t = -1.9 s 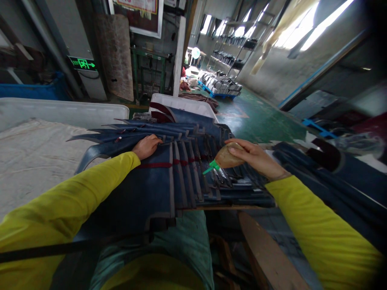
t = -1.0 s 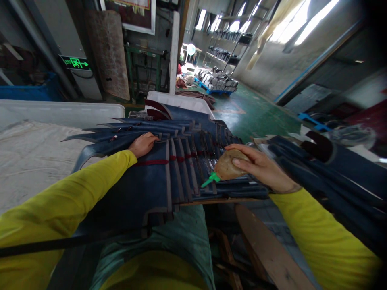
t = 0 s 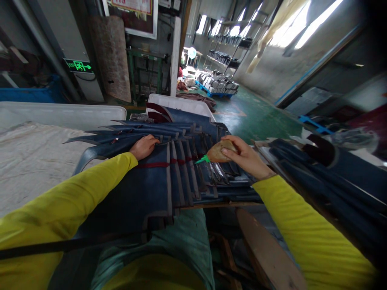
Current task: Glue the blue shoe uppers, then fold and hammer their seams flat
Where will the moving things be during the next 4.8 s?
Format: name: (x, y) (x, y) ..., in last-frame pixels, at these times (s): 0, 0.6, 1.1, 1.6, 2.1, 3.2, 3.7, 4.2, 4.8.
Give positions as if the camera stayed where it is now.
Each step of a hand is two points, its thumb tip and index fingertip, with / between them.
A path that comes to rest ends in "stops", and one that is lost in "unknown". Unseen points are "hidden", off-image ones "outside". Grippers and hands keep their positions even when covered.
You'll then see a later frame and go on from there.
tan glue bottle with green nozzle: (219, 152) (215, 145) (210, 137) (209, 131) (207, 133) (206, 137) (209, 143) (212, 147) (214, 153)
right hand: (223, 150)/(221, 139) (217, 144)/(218, 134) (211, 135)/(212, 125) (210, 130)/(212, 121) (208, 128)/(209, 123) (206, 130)/(205, 128) (209, 133)/(207, 131) (211, 138)/(208, 135) (214, 146)/(209, 140)

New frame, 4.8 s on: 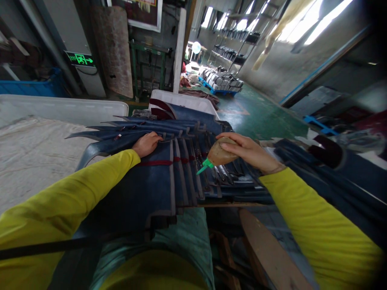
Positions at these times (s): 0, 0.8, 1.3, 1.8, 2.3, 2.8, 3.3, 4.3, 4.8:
tan glue bottle with green nozzle: (220, 153) (227, 171) (225, 172) (220, 153) (218, 146) (211, 139) (207, 130) (200, 128) (204, 135)
right hand: (221, 146)/(215, 139) (228, 165)/(220, 154) (228, 166)/(222, 154) (224, 149)/(220, 139) (221, 144)/(220, 133) (213, 136)/(213, 127) (208, 128)/(209, 120) (199, 125)/(200, 118) (201, 128)/(201, 126)

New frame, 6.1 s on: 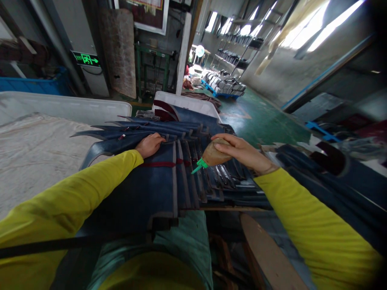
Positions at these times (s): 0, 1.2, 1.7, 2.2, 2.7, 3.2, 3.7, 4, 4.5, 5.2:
tan glue bottle with green nozzle: (215, 153) (222, 181) (221, 170) (218, 168) (215, 152) (206, 140) (203, 136) (202, 133) (200, 133) (195, 131)
right hand: (215, 144)/(211, 139) (224, 172)/(215, 161) (223, 166)/(217, 153) (220, 162)/(214, 150) (219, 149)/(216, 138) (208, 138)/(208, 128) (204, 133)/(205, 125) (202, 130)/(203, 123) (200, 126)/(200, 122) (193, 126)/(194, 121)

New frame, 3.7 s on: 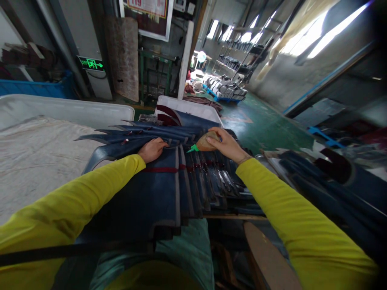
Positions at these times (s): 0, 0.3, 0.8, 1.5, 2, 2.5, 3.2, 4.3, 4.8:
tan glue bottle with green nozzle: (206, 142) (205, 138) (203, 139) (198, 137) (205, 146) (208, 149) (218, 163) (232, 190) (240, 203)
right hand: (207, 139)/(208, 131) (205, 136)/(206, 129) (203, 132)/(203, 128) (196, 132)/(197, 127) (205, 138)/(203, 135) (210, 142)/(207, 137) (218, 156)/(213, 150) (237, 185)/(227, 172) (247, 201)/(234, 181)

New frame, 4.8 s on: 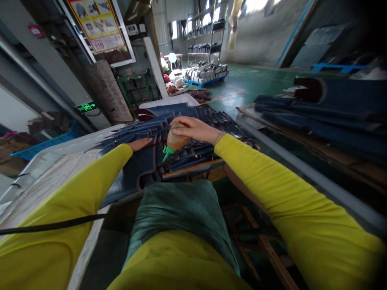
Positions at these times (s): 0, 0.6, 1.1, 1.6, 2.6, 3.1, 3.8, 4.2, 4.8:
tan glue bottle with green nozzle: (177, 137) (172, 138) (167, 131) (164, 125) (162, 121) stops
right hand: (174, 131)/(171, 127) (170, 134)/(166, 128) (166, 127)/(164, 121) (164, 123)/(162, 117) (160, 118)/(160, 113) (159, 117)/(159, 112) (156, 116)/(158, 113) stops

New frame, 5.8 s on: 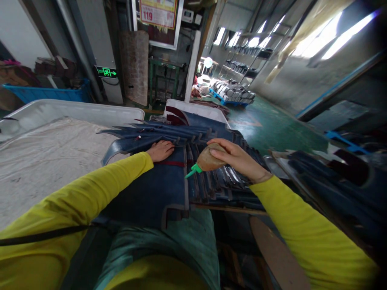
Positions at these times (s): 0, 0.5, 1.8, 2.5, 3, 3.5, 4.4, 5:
tan glue bottle with green nozzle: (210, 159) (212, 171) (209, 164) (208, 158) (205, 151) (201, 139) (218, 141) (214, 143)
right hand: (211, 150)/(206, 143) (213, 164)/(207, 154) (212, 162)/(208, 150) (210, 154)/(206, 143) (208, 147)/(206, 137) (201, 136)/(201, 128) (217, 132)/(216, 133) (214, 138)/(215, 132)

